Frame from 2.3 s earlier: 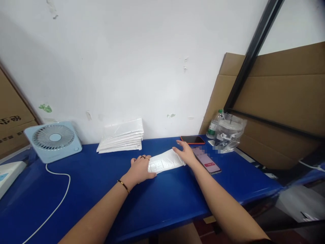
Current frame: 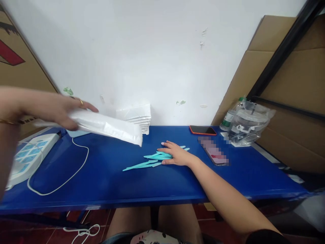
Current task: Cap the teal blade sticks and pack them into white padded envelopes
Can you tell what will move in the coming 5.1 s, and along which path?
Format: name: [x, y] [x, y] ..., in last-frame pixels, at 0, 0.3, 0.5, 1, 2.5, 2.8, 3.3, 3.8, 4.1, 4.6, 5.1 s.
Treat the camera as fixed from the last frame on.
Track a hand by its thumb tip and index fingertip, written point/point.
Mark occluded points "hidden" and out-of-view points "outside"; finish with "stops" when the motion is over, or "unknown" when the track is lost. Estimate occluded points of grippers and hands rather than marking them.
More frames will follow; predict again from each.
teal blade stick: hidden hidden hidden hidden hidden [165, 157] [165, 157] [163, 151] [163, 148] [159, 146] hidden
clear plastic cap: hidden hidden hidden hidden [170, 151] [171, 148] [174, 141] stops
right hand: [163, 165]/[158, 150] [176, 142]/[172, 139] [181, 147]/[178, 145] [185, 169]/[174, 151] [171, 153]/[172, 151] [172, 149]/[174, 148] [176, 154]/[176, 151] [174, 154]/[175, 153] [173, 150]/[174, 150] [177, 145]/[178, 144] [173, 154]/[174, 152]

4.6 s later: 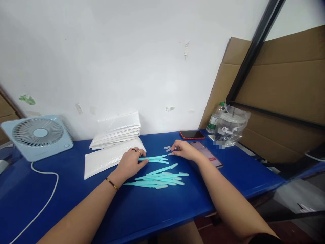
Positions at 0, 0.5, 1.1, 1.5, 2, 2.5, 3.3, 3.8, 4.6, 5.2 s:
teal blade stick: [162, 169] [157, 165] [157, 159] hidden hidden hidden hidden hidden hidden hidden
teal blade stick: hidden hidden hidden hidden [161, 165] [156, 159] hidden hidden hidden hidden
teal blade stick: hidden hidden hidden hidden hidden hidden hidden [162, 176] [164, 168] hidden
left hand: [148, 159]/[146, 157] [153, 156]/[152, 159] [150, 160]/[147, 167] [165, 159]/[152, 152] [154, 155]/[154, 155] [151, 160]/[149, 160] [160, 169]/[157, 170] [158, 167]/[154, 172] [158, 169]/[155, 170] [155, 183]/[151, 182]
right hand: [173, 155]/[173, 153] [170, 166]/[171, 163] [172, 157]/[173, 155] [181, 165]/[180, 161] [175, 165]/[175, 163] [172, 158]/[172, 155] [173, 155]/[174, 156] [175, 172]/[174, 170] [174, 171]/[175, 169] [171, 168]/[171, 168]

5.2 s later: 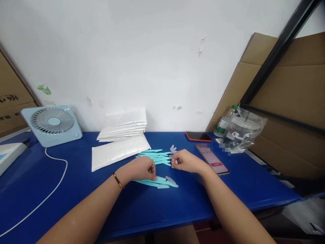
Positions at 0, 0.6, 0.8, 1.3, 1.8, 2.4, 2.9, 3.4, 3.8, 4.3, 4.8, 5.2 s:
teal blade stick: [159, 179] [164, 161] [164, 162] [163, 161] hidden hidden hidden hidden hidden hidden hidden hidden
teal blade stick: hidden [161, 182] [161, 182] [161, 182] [161, 182] [161, 162] hidden hidden hidden hidden hidden hidden
teal blade stick: hidden [152, 184] [152, 184] [152, 184] [152, 184] [152, 184] [163, 171] hidden hidden hidden hidden hidden
teal blade stick: hidden hidden hidden hidden hidden hidden hidden [157, 148] [157, 149] [161, 159] [152, 180] [152, 180]
clear plastic cap: hidden hidden hidden hidden hidden hidden hidden [175, 147] [169, 148] [169, 161] [168, 180] [168, 180]
left hand: [156, 181]/[153, 180] [162, 163]/[158, 164] [161, 161]/[157, 164] [161, 159]/[158, 160] [162, 174]/[161, 173] [159, 161]/[156, 161] [159, 175]/[156, 176] [154, 149]/[155, 156] [154, 150]/[154, 152] [158, 156]/[154, 162] [149, 151]/[149, 152] [149, 148]/[148, 152]
right hand: [174, 168]/[174, 168] [169, 161]/[170, 161] [169, 161]/[171, 164] [169, 161]/[169, 161] [176, 154]/[175, 156] [175, 159]/[176, 160] [172, 173]/[166, 165] [180, 147]/[176, 146] [173, 149]/[173, 148] [167, 167]/[168, 164] [176, 155]/[176, 156] [176, 157]/[175, 158]

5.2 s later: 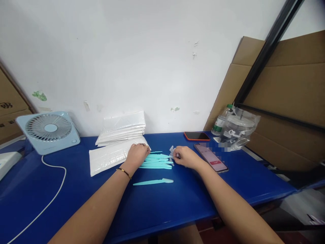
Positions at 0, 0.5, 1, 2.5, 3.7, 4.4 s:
teal blade stick: [155, 152] [160, 152] [162, 171] [158, 177] stops
teal blade stick: hidden hidden hidden hidden [161, 155] [163, 162]
left hand: [149, 150]/[148, 154] [154, 149]/[153, 153] [161, 165]/[159, 169] [160, 169]/[158, 168] [154, 157]/[152, 159] [156, 163]/[156, 165]
right hand: [176, 158]/[175, 159] [173, 151]/[171, 152] [173, 168]/[172, 167] [174, 164]/[170, 164] [176, 156]/[176, 155] [172, 164]/[172, 162]

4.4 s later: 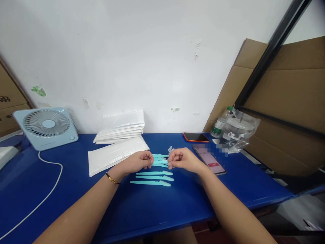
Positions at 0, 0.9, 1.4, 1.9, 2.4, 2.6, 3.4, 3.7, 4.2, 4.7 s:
teal blade stick: [160, 162] [155, 170] [155, 170] [155, 170] [155, 170] [155, 170] hidden hidden hidden hidden
teal blade stick: hidden [158, 156] [160, 162] [159, 168] [159, 168] [159, 168] hidden hidden hidden hidden
teal blade stick: hidden hidden hidden hidden [157, 155] [158, 155] [156, 171] stops
left hand: [153, 163]/[153, 165] [151, 162]/[149, 164] [154, 164]/[152, 166] [151, 162]/[150, 162] [149, 158]/[148, 160] [150, 158]/[148, 160] [151, 161]/[151, 161] [149, 160]/[148, 162] [150, 158]/[148, 161] [151, 158]/[149, 159]
right hand: [170, 165]/[170, 163] [176, 159]/[174, 160] [172, 164]/[170, 164] [174, 158]/[173, 157] [178, 160]/[175, 160] [176, 161]/[173, 162] [179, 156]/[176, 156] [179, 156]/[178, 157] [175, 156]/[174, 156] [174, 155]/[176, 154]

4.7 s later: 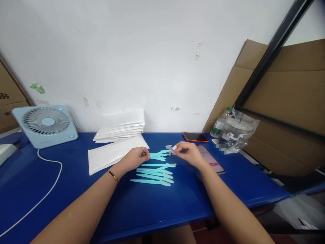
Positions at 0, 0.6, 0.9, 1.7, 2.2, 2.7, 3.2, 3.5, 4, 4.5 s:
teal blade stick: [158, 154] [159, 155] [158, 161] hidden hidden hidden hidden hidden hidden hidden
teal blade stick: hidden hidden hidden [157, 154] [158, 153] [158, 154] [156, 161] hidden hidden hidden
clear plastic cap: [171, 150] [170, 152] [168, 158] hidden hidden hidden hidden hidden hidden hidden
left hand: [151, 157]/[149, 158] [151, 161]/[150, 163] [151, 165]/[149, 167] [149, 157]/[148, 159] [150, 154]/[150, 156] [151, 154]/[150, 156] [150, 156]/[149, 157] [149, 157]/[147, 159] [150, 157]/[148, 159] [152, 160]/[150, 162]
right hand: [174, 154]/[176, 154] [174, 153]/[175, 156] [170, 161]/[171, 163] [177, 154]/[176, 155] [174, 156]/[172, 156] [173, 156]/[170, 156] [174, 153]/[170, 152] [174, 156]/[173, 157] stops

